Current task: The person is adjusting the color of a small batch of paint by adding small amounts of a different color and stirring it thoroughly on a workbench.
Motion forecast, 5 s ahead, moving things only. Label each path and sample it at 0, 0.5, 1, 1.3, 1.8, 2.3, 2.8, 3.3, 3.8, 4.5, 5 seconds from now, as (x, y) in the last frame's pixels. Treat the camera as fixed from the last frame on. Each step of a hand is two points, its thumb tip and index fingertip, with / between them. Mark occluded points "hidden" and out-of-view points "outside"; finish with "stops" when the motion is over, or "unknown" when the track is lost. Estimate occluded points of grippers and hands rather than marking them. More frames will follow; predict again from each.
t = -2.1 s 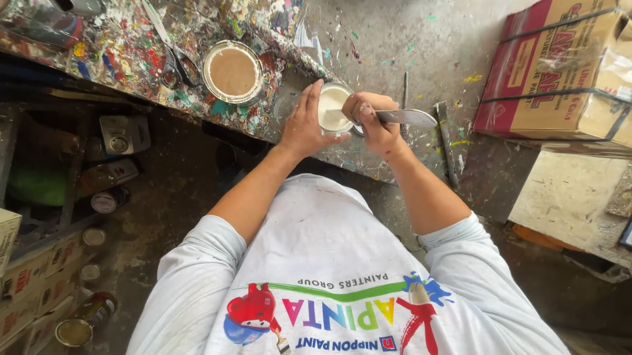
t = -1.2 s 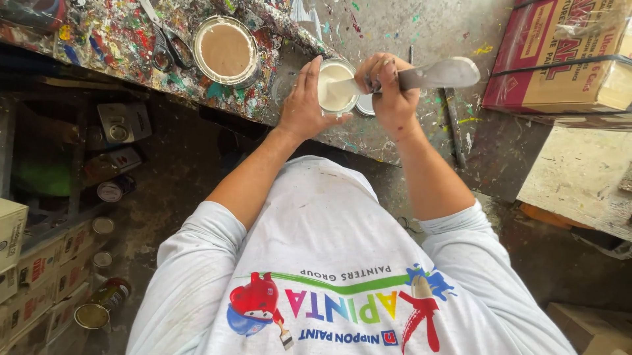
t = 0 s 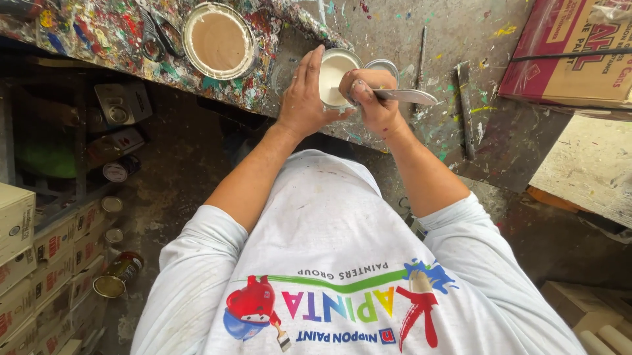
long metal paint spatula: (383, 95) (408, 82) (376, 95) (373, 95) (409, 75) (386, 89) (387, 87) (392, 86) (373, 86) (378, 86) (407, 89)
right hand: (356, 83)/(360, 103) (408, 59)/(389, 80) (341, 86)/(343, 106) (362, 74)/(351, 88) (374, 65)/(372, 96) (378, 61)/(362, 86) (352, 79)/(354, 105) (360, 72)/(364, 100) (351, 58)/(346, 89) (344, 78)/(352, 101) (406, 71)/(384, 87)

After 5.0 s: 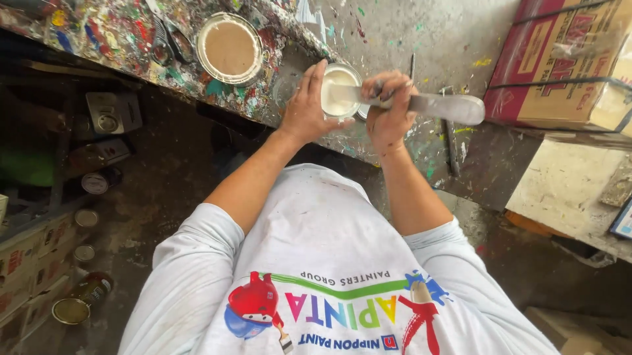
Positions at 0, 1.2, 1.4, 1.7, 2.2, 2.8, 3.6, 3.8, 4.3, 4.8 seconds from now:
long metal paint spatula: (407, 101) (379, 95) (379, 82) (380, 86) (392, 90) (402, 91) (376, 98) (403, 86) (380, 89) (404, 95)
right hand: (407, 84)/(385, 99) (363, 88)/(348, 105) (362, 74)/(349, 91) (377, 68)/(354, 83) (384, 75)/(364, 91) (407, 69)/(383, 87) (373, 87)/(353, 98) (413, 66)/(382, 82) (348, 73)/(352, 100) (401, 68)/(381, 90)

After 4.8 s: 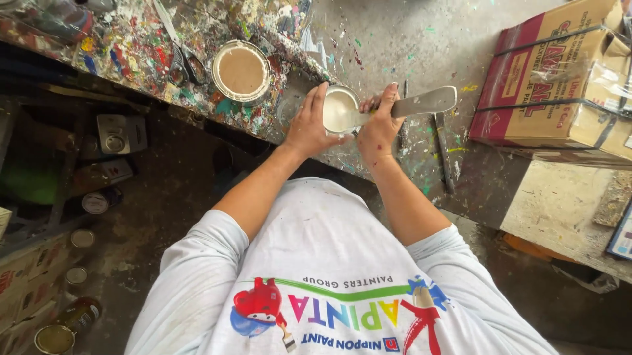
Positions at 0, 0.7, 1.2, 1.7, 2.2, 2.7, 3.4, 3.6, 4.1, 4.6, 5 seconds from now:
long metal paint spatula: (400, 108) (382, 90) (408, 106) (370, 104) (391, 105) (380, 105) (400, 100) (370, 91) (390, 90) (363, 88) (386, 73)
right hand: (397, 84)/(379, 104) (367, 69)/(360, 95) (402, 80)/(386, 109) (355, 82)/(351, 103) (385, 85)/(372, 102) (352, 94)/(350, 116) (383, 80)/(371, 105) (350, 72)/(346, 97) (375, 69)/(370, 93) (338, 80)/(338, 100) (366, 58)/(363, 73)

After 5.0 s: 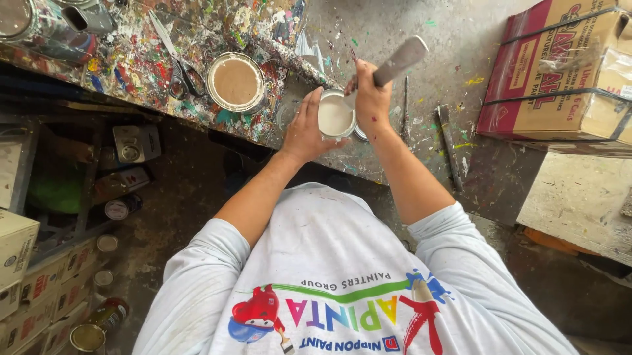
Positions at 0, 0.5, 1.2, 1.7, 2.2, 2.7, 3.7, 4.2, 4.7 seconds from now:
long metal paint spatula: (379, 77) (400, 112) (389, 149) (341, 80) (387, 79) (410, 112) (434, 119) (383, 121) (388, 100)
right hand: (358, 63)/(356, 79) (401, 84)/(388, 104) (369, 136)/(367, 155) (318, 71)/(331, 92) (377, 59)/(371, 80) (421, 88)/(400, 109) (419, 104)/(409, 127) (358, 106)/(356, 129) (386, 76)/(372, 94)

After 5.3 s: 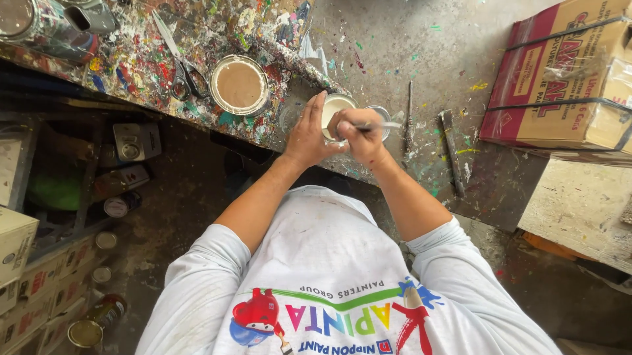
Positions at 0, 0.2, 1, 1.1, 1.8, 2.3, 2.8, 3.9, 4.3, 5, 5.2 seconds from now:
long metal paint spatula: (363, 125) (360, 115) (379, 110) (372, 107) (385, 87) (396, 102) (384, 100) (383, 55) (366, 66) (361, 68) (359, 61)
right hand: (337, 123)/(340, 141) (342, 111)/(337, 129) (379, 95)/(361, 111) (369, 95)/(353, 112) (374, 69)/(367, 90) (398, 77)/(379, 103) (381, 80)/(367, 102) (383, 21)/(378, 51) (356, 47)/(356, 72) (367, 34)/(361, 55) (360, 16)/(359, 45)

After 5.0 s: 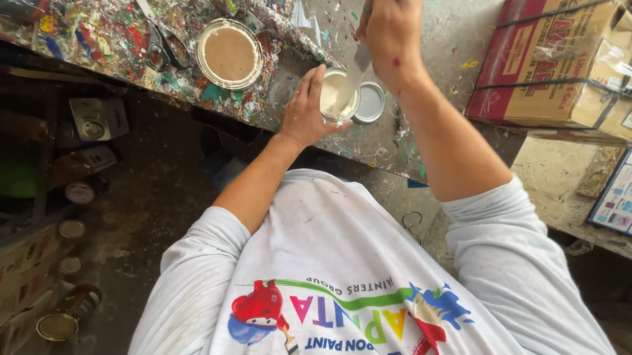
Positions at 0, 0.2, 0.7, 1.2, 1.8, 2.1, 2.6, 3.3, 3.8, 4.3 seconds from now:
long metal paint spatula: (367, 41) (365, 33) (370, 36) (382, 34) (374, 44) (386, 32) (421, 75) (410, 101) (385, 48) (409, 71)
right hand: (375, 2)/(368, 27) outside/(366, 15) outside/(360, 31) outside/(390, 10) (371, 18)/(352, 47) outside/(383, 19) (454, 46)/(422, 66) (390, 84)/(373, 101) (371, 24)/(364, 58) (415, 43)/(406, 65)

